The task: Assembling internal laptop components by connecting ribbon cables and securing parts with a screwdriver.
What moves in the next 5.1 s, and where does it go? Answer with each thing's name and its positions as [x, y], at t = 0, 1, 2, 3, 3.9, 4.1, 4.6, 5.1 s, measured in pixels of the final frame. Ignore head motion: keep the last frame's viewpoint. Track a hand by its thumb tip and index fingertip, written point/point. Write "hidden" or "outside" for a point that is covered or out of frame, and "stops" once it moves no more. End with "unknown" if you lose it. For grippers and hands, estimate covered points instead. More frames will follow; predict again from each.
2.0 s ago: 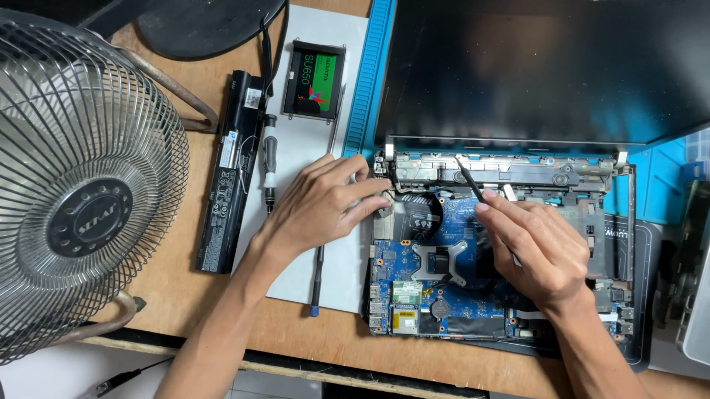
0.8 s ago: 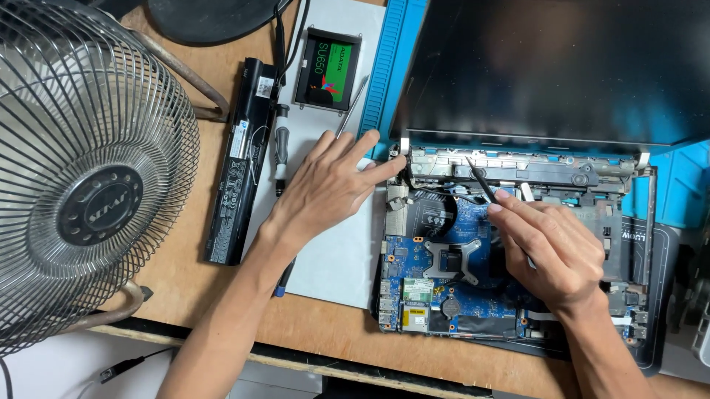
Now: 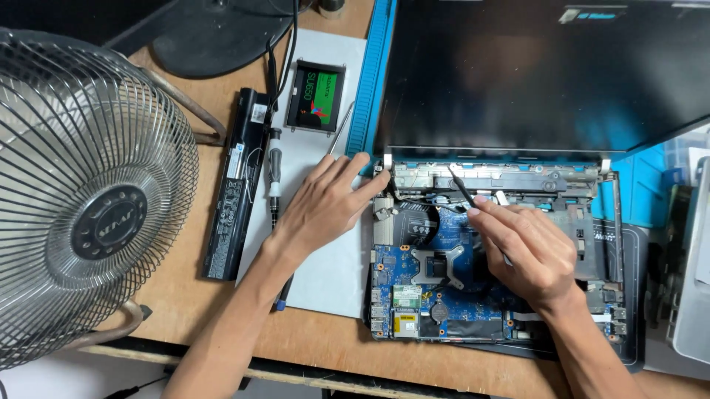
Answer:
black tweezers: [468, 199] [483, 208] [482, 209] [478, 207] hidden hidden hidden hidden
left hand: [364, 188]/[390, 175] [365, 189]/[387, 175] [368, 193]/[392, 178] [367, 187]/[386, 173] [353, 180]/[390, 177] [359, 178]/[395, 173] [372, 175]/[389, 173] [363, 180]/[383, 178]
right hand: [476, 218]/[468, 214] [484, 207]/[486, 196] [474, 210]/[477, 192] [479, 208]/[477, 194] [447, 219]/[441, 210] [444, 219]/[436, 212] [449, 218]/[445, 211] [450, 217]/[445, 211]

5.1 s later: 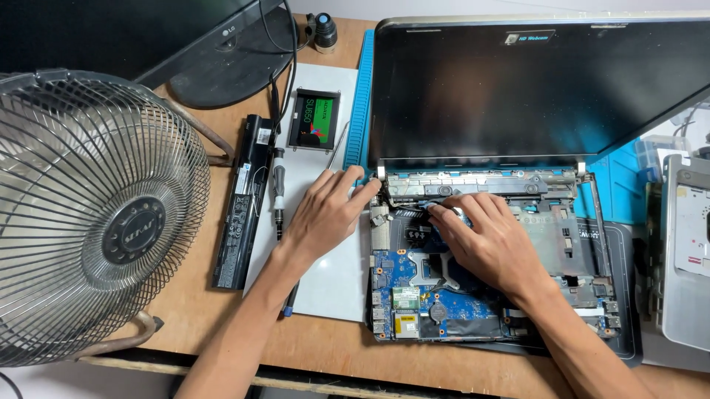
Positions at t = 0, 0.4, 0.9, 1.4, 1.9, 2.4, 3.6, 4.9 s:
left hand: [360, 189]/[379, 187] [360, 192]/[378, 186] [356, 187]/[367, 182] [362, 197]/[378, 190] [357, 191]/[367, 188] [393, 217]/[400, 199] [375, 190]/[377, 197] [357, 192]/[370, 211]
right hand: [442, 220]/[437, 214] [442, 220]/[437, 215] [441, 221]/[436, 214] [443, 219]/[437, 213] [444, 211]/[442, 193] [444, 220]/[442, 215] [434, 240]/[433, 240] [434, 241]/[409, 225]

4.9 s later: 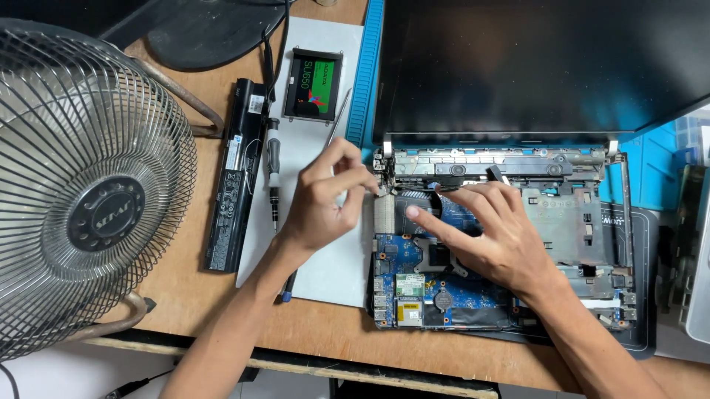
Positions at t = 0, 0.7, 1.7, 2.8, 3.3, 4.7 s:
thin black screwdriver with blue cap: [291, 284] [291, 284] [291, 284] [291, 284] [292, 270] [401, 171]
left hand: [360, 172]/[374, 194] [350, 163]/[366, 177] [359, 175]/[380, 173] [325, 156]/[327, 147] [320, 156]/[339, 137] [333, 157]/[348, 158]
right hand: [443, 226]/[418, 210] [455, 207]/[424, 185] [457, 191]/[445, 163] [347, 324]/[306, 318] [293, 322]/[287, 305] [417, 131]/[456, 115]

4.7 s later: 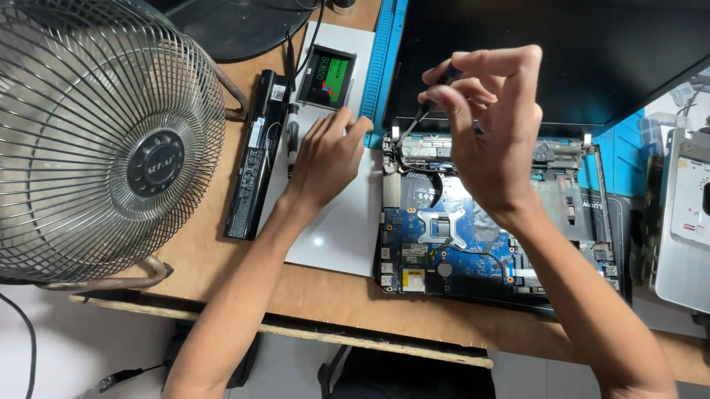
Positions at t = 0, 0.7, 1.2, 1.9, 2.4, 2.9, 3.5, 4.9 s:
thin black screwdriver with blue cap: [427, 105] [423, 99] [411, 99] [424, 82] [422, 84] [423, 86] [426, 82] [430, 72]
left hand: [349, 135]/[363, 136] [364, 143]/[375, 145] [382, 142]/[393, 137] [381, 141]/[388, 139] [375, 141]/[384, 135] [376, 145]/[385, 137] [378, 143]/[383, 136] [376, 149]/[372, 146]
right hand: [437, 83]/[469, 64] [430, 81]/[459, 62] [395, 79]/[437, 57] [414, 77]/[449, 55] [421, 74]/[439, 54] [418, 81]/[445, 56] [421, 82]/[445, 52] [434, 63]/[462, 32]

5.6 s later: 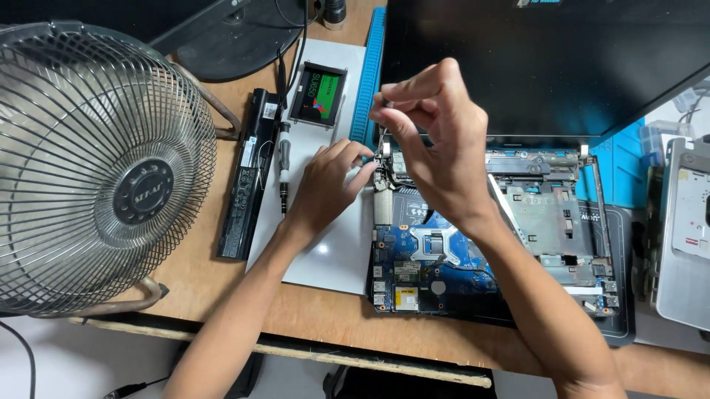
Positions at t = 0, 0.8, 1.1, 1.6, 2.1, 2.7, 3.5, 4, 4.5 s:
thin black screwdriver with blue cap: [383, 124] [467, 91] [445, 93] [393, 126] [329, 234] [329, 220] [325, 244] stops
grey and black precision screwdriver: [284, 162] [284, 162] [284, 162] [284, 173] [284, 182] [306, 135] [379, 125] stops
left hand: [374, 166]/[368, 162] [357, 155]/[358, 149] [351, 157]/[363, 152] [313, 130]/[330, 125] [287, 145]/[287, 130] [311, 141]/[307, 118] [369, 160]/[374, 132] stops
right hand: [374, 112]/[397, 97] [492, 52]/outside [461, 61]/[510, 35] [391, 117]/[428, 97] [308, 310]/[299, 303] [331, 270]/[305, 260] [383, 117]/[405, 99] [377, 120]/[403, 104] [381, 113]/[394, 102]

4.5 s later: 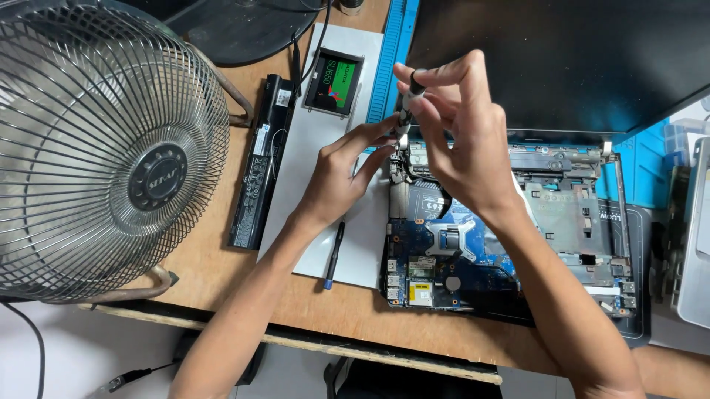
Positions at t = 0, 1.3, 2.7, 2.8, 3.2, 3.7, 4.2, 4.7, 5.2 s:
grey and black precision screwdriver: [407, 112] [410, 113] [414, 103] [415, 103] [411, 106] [423, 101] [454, 115] [451, 168] [439, 230]
left hand: [391, 150]/[397, 118] [386, 151]/[394, 136] [381, 149]/[388, 134] [382, 149]/[388, 135] [384, 151]/[383, 145] [376, 144]/[375, 147] [376, 147]/[379, 143] [401, 131]/[398, 118] [403, 126]/[399, 125]
right hand: [411, 100]/[427, 89] [406, 109]/[426, 89] [415, 104]/[438, 69] [416, 104]/[438, 70] [411, 108]/[436, 73] [421, 101]/[452, 63] [455, 131]/[427, 98] [461, 192]/[455, 167] [438, 246]/[438, 217]

